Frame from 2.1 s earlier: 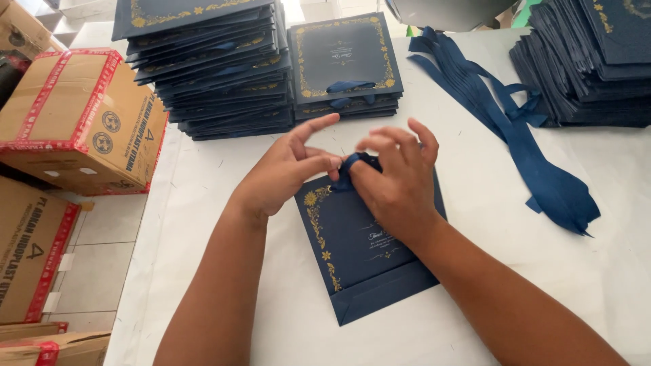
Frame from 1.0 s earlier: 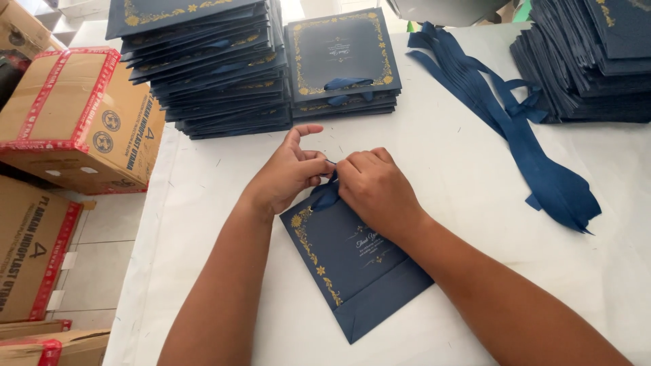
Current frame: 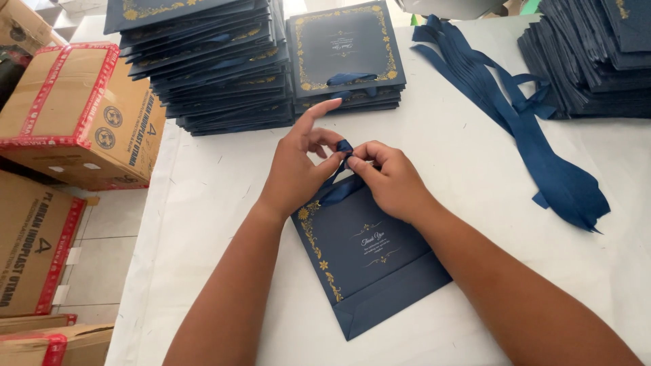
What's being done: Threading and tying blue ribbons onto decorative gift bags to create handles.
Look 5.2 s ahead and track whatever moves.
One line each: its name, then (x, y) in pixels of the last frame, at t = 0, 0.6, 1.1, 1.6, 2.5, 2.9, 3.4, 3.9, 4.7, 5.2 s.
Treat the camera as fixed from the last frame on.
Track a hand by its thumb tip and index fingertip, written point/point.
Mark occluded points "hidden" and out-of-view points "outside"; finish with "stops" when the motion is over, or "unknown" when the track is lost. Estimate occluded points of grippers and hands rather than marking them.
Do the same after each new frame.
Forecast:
blue satin ribbon: (341, 171) (344, 168) (354, 163) (351, 165) (356, 165) (364, 163) (361, 167) (355, 166) (365, 159) (367, 163)
left hand: (343, 157)/(337, 98) (347, 152)/(338, 99) (353, 157)/(346, 102) (350, 152)/(334, 88) (357, 155)/(357, 140) (359, 142)/(363, 136) (358, 147)/(360, 140) (350, 138)/(353, 135) (372, 158)/(373, 142) (364, 157)/(372, 158)
right hand: (353, 160)/(351, 170) (356, 159)/(352, 164) (365, 147)/(361, 160) (360, 148)/(355, 137) (366, 145)/(364, 140) (376, 143)/(372, 139) (373, 144)/(370, 143) (361, 154)/(363, 151) (366, 145)/(369, 140) (364, 153)/(366, 148)

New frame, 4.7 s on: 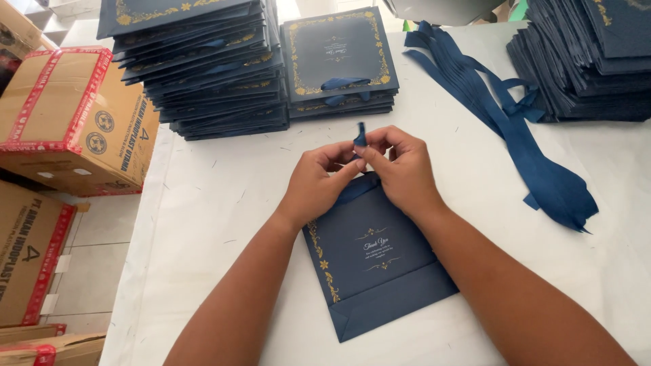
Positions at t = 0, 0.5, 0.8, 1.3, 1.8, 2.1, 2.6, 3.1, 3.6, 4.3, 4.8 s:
navy gift bag with gold border: (376, 249) (372, 246) (371, 245) (371, 245) (371, 244) (370, 244) (370, 244) (393, 251) outside outside (469, 341)
blue satin ribbon: (359, 163) (361, 167) (359, 164) (364, 162) (358, 157) (360, 157) (365, 167) (389, 145) outside outside (468, 348)
left hand: (366, 162)/(366, 146) (358, 160)/(366, 162) (354, 161)/(361, 162) (357, 165)/(361, 166) (361, 159)/(363, 156) (357, 158)/(361, 157) (362, 165)/(365, 164) (352, 173)/(349, 181) outside outside outside
right hand: (360, 149)/(362, 144) (358, 157)/(360, 152) (366, 152)/(370, 149) (375, 158)/(377, 150) (372, 146)/(365, 142) (375, 139)/(372, 144) (368, 160)/(368, 154) (419, 105)/(428, 104) (535, 355)/(555, 297) outside/(456, 333) outside/(516, 316)

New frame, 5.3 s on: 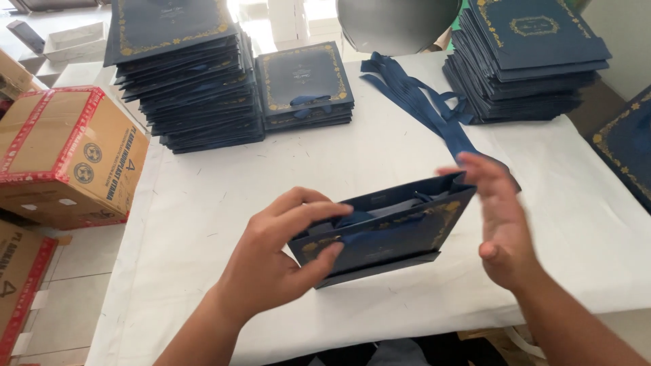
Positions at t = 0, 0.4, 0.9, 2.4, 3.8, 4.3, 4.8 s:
navy gift bag with gold border: (381, 232) (364, 194) (371, 70) (297, 71) (302, 71) stops
blue satin ribbon: (381, 226) (351, 175) (366, 108) (305, 94) stops
navy gift bag with gold border: (535, 27) (535, 27) (535, 27) (535, 27) (367, 234) (341, 244) (341, 240)
blue satin ribbon: hidden hidden hidden hidden hidden (460, 120) (364, 196)
left hand: (339, 244)/(346, 218) (313, 195)/(308, 174) (329, 178)/(325, 153) (313, 179)/(311, 155) (358, 243)/(370, 200) (353, 239)/(364, 202) (344, 201)/(346, 178)
right hand: (479, 247)/(460, 167) (499, 220)/(461, 194) (414, 89)/(410, 77) (271, 59)/(282, 32) (415, 130)/(423, 131) (455, 115)/(455, 123) (349, 210)/(346, 191)

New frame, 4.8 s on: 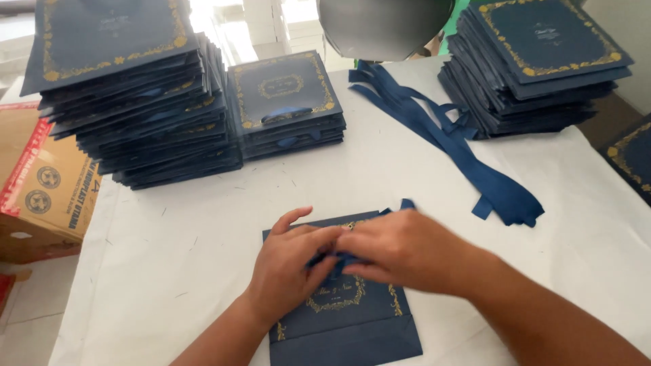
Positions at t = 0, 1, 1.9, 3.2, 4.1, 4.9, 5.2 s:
blue satin ribbon: (366, 249) (371, 187) (406, 216) (412, 219) (415, 219) (424, 228) (425, 228)
left hand: (341, 254)/(342, 226) (320, 227)/(312, 226) (327, 233)/(325, 239) (319, 232)/(319, 226) (322, 231)/(322, 225) (315, 239)/(322, 233) (312, 238)/(323, 233)
right hand: (348, 267)/(344, 245) (385, 219)/(392, 138) (326, 239)/(313, 215) (331, 228)/(329, 225) (335, 230)/(330, 228) (331, 226)/(324, 230) (334, 234)/(331, 238)

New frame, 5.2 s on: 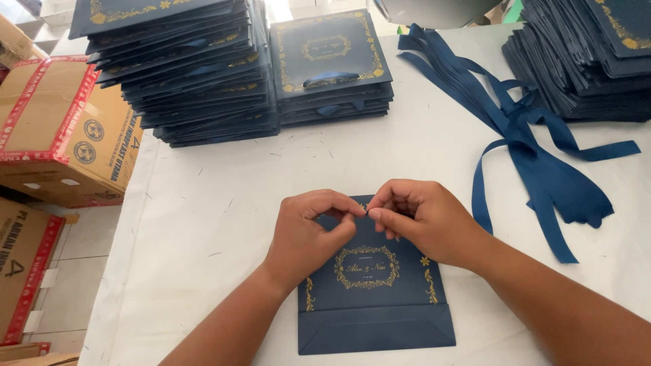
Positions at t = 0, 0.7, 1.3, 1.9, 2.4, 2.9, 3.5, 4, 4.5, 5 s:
navy gift bag with gold border: (370, 274) (370, 274) (364, 292) (374, 304) (377, 305) (376, 303) (377, 302) (377, 301) (385, 308) (372, 300)
blue satin ribbon: (481, 219) (482, 225) (486, 226) (488, 231) (488, 229) (487, 229) (489, 231) (488, 232) (492, 226) (436, 202)
left hand: (352, 216)/(364, 212) (364, 209)/(365, 207) (357, 256)/(354, 211) (346, 234)/(362, 232) (355, 235)/(362, 230) (355, 238)/(359, 227) (354, 231)/(361, 228) (357, 232)/(362, 227) (350, 227)/(358, 212) (300, 182)/(300, 155)
right hand: (375, 214)/(371, 218) (371, 209)/(370, 211) (378, 222)/(383, 222) (375, 236)/(377, 240) (376, 237)/(379, 241) (374, 229)/(375, 233) (377, 236)/(379, 241) (370, 238)/(377, 244) (364, 256)/(369, 221) (380, 243)/(366, 207)

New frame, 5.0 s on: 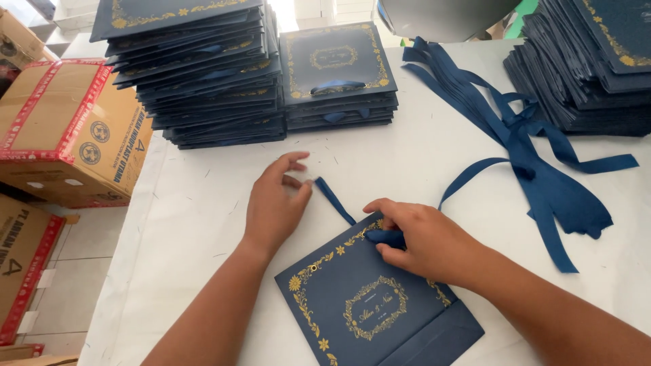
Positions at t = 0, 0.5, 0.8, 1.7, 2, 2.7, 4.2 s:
navy gift bag with gold border: (376, 303) (378, 305) (377, 303) (415, 300) (463, 301) stops
blue satin ribbon: (439, 208) (439, 207) (426, 198) (320, 189) (334, 196) (385, 215) (378, 227)
left hand: (307, 186)/(307, 160) (338, 216)/(342, 214) (357, 221)/(359, 198) (261, 147)/(279, 144) (340, 185)/(354, 181) (364, 206)/(364, 217) (365, 210)/(369, 204)
right hand: (384, 247)/(371, 212) (380, 256)/(373, 215) (398, 222)/(377, 199) (406, 256)/(402, 218) (402, 227)/(395, 181) (389, 216)/(394, 203) (383, 217)/(380, 216)

